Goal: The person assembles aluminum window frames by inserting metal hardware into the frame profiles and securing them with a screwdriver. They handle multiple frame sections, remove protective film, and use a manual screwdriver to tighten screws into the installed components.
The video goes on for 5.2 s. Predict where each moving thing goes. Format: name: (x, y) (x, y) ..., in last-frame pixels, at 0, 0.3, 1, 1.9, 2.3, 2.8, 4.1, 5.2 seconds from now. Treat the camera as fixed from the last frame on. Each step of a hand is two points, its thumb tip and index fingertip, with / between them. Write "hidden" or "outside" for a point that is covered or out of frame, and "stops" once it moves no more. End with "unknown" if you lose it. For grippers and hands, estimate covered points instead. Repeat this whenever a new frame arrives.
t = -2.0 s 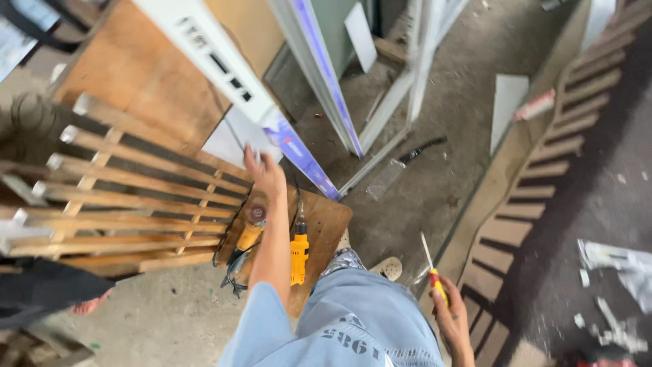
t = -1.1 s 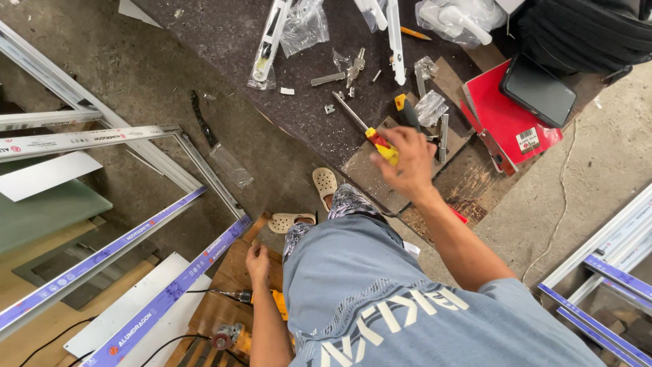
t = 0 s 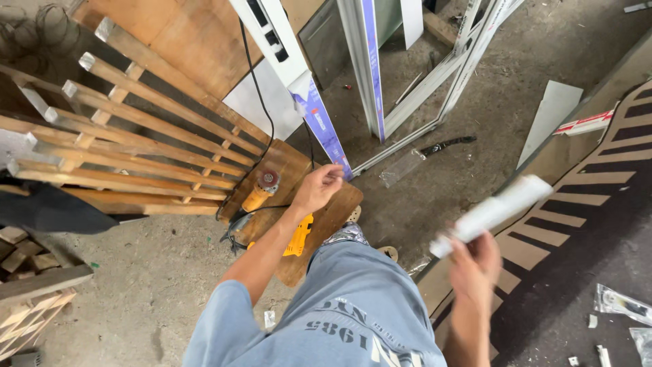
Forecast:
aluminum window frame with purple film: (295, 82) (295, 82) (295, 82) (305, 56) (307, 55) (305, 89) (428, 128) (550, 298)
white lock handle plate: (491, 214) (349, 111) (327, 57) (268, 5) (269, 4) (270, 16) hidden hidden
left hand: (340, 182)/(341, 168) (325, 181)/(311, 139) (294, 115)/(280, 98) outside outside outside (514, 191)/(555, 187) outside
right hand: (455, 242)/(468, 224) (336, 152)/(334, 127) (292, 93)/(307, 57) (261, 44)/(263, 13) (260, 41)/(265, 17) (276, 51)/(289, 34) (452, 196)/(506, 186) (586, 354)/outside

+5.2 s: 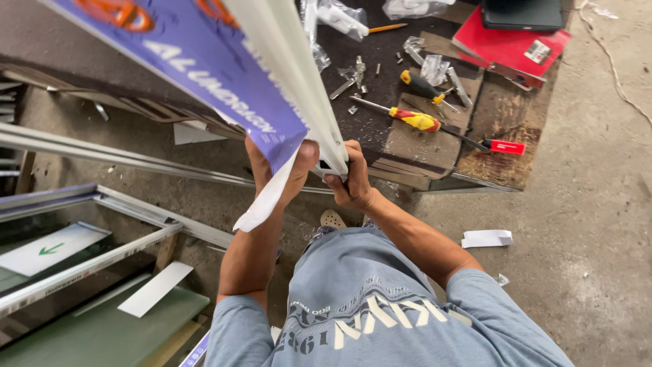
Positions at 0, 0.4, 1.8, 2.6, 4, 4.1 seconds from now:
aluminum window frame with purple film: (321, 138) (398, 108) (414, 90) (425, 64) (412, 93) (412, 104)
white recessed handle with black slot: hidden hidden (408, 114) (401, 106) (417, 101) (411, 121)
left hand: (307, 150)/(294, 125) (406, 90)/(402, 76) outside (430, 70)/(459, 24) (341, 13)/(350, 12) (355, 65)/(355, 46)
right hand: (327, 171)/(335, 149) (380, 143)/(392, 122) (389, 138)/(399, 119) (389, 137)/(398, 125) (390, 138)/(403, 116) (392, 139)/(404, 116)

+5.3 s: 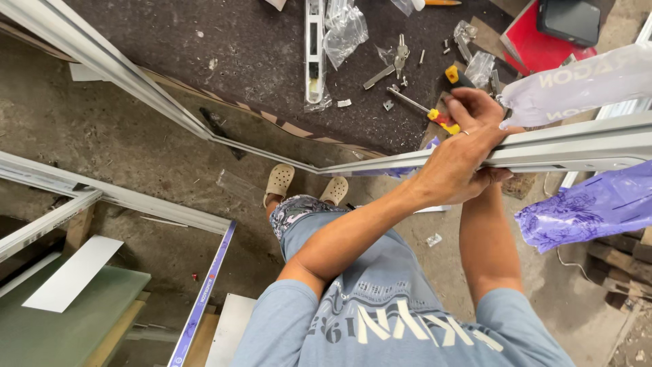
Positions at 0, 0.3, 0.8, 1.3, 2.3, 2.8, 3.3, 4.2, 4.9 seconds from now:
aluminum window frame with purple film: (530, 151) (521, 150) (525, 151) (528, 148) (533, 145) (522, 136) (523, 130) (499, 179) (477, 187)
small metal latch bar: (379, 76) (379, 76) (379, 76) (392, 75) (429, 65) hidden hidden hidden hidden
left hand: (505, 176)/(521, 130) (508, 174)/(519, 129) (509, 173)/(520, 129) (507, 176)/(518, 130) (511, 176)/(518, 132) (504, 178)/(508, 142) (513, 179)/(513, 141) (510, 181)/(511, 151) (505, 180)/(507, 165)
right hand: (451, 100)/(455, 92) (406, 106)/(406, 90) (413, 81)/(412, 66) (404, 76)/(406, 76) (433, 80)/(437, 68) (501, 93)/(505, 85) (456, 67)/(458, 60) (462, 193)/(468, 189) (461, 178)/(468, 177)

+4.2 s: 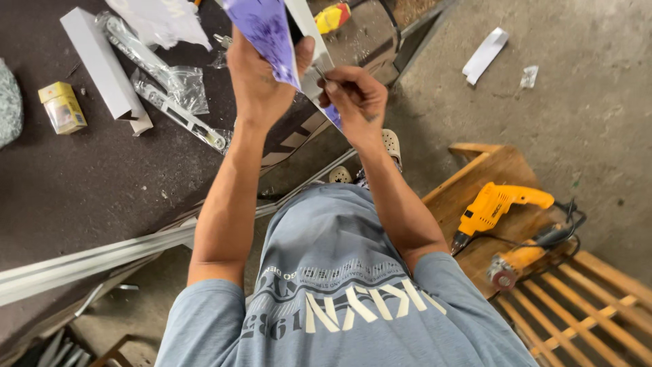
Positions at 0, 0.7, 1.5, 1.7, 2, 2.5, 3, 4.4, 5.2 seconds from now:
aluminum window frame with purple film: (306, 51) (302, 80) (286, 70) (280, 68) (279, 65) (279, 67) (288, 77) (285, 69) (288, 70)
left hand: (311, 41)/(277, 25) (306, 46)/(288, 37) (308, 53)/(285, 31) (305, 51)/(281, 28) (300, 49)/(277, 22) (303, 53)/(279, 26) (307, 56)/(289, 27) (306, 54)/(290, 36) (306, 56)/(293, 34)
right hand: (330, 85)/(329, 76) (318, 75)/(319, 67) (310, 76)/(311, 70) (309, 76)/(309, 72) (313, 69)/(312, 66) (307, 74)/(307, 69) (315, 73)/(314, 68) (311, 75)/(312, 70) (314, 75)/(318, 71)

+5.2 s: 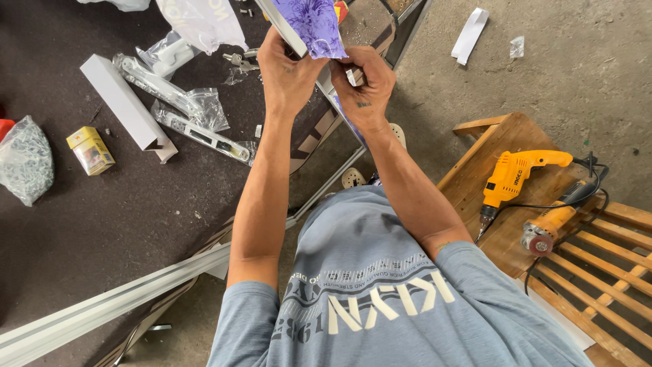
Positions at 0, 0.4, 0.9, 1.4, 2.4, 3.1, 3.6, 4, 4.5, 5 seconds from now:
aluminum window frame with purple film: (314, 59) (314, 58) (314, 60) (316, 58) (320, 52) (323, 51) (324, 52) (324, 51) (319, 44) (314, 26)
right hand: (336, 62)/(342, 55) (333, 61)/(340, 54) (337, 61)/(339, 50) (334, 60)/(338, 51) (332, 61)/(340, 56) (334, 60)/(341, 57) (333, 59)/(340, 56) (335, 57)/(341, 55) (338, 63)/(340, 57) (363, 106)/(363, 102)

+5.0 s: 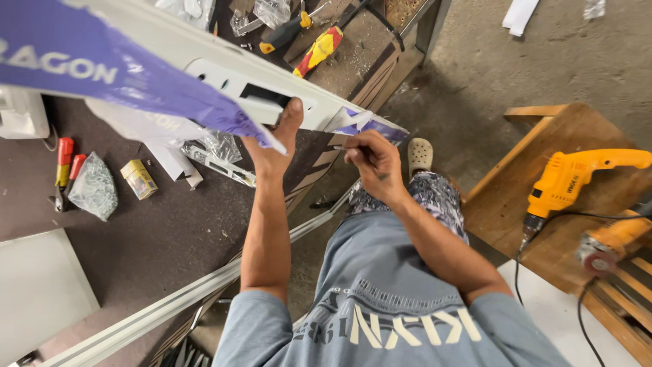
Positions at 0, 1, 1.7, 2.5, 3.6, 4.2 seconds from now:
white recessed handle with black slot: (260, 97) (246, 97) (246, 99) (269, 93) hidden hidden
long metal screw: (338, 148) (342, 144) (313, 117) hidden hidden hidden
left hand: (297, 99)/(286, 99) (275, 103)/(252, 99) (287, 107)/(273, 124) (296, 101)/(276, 105) (287, 106)/(274, 103) (286, 108)/(268, 101)
right hand: (351, 151)/(350, 148) (347, 151)/(352, 144) (314, 123)/(319, 118) (306, 118)/(305, 114) (301, 115)/(302, 113) (317, 117)/(308, 115)

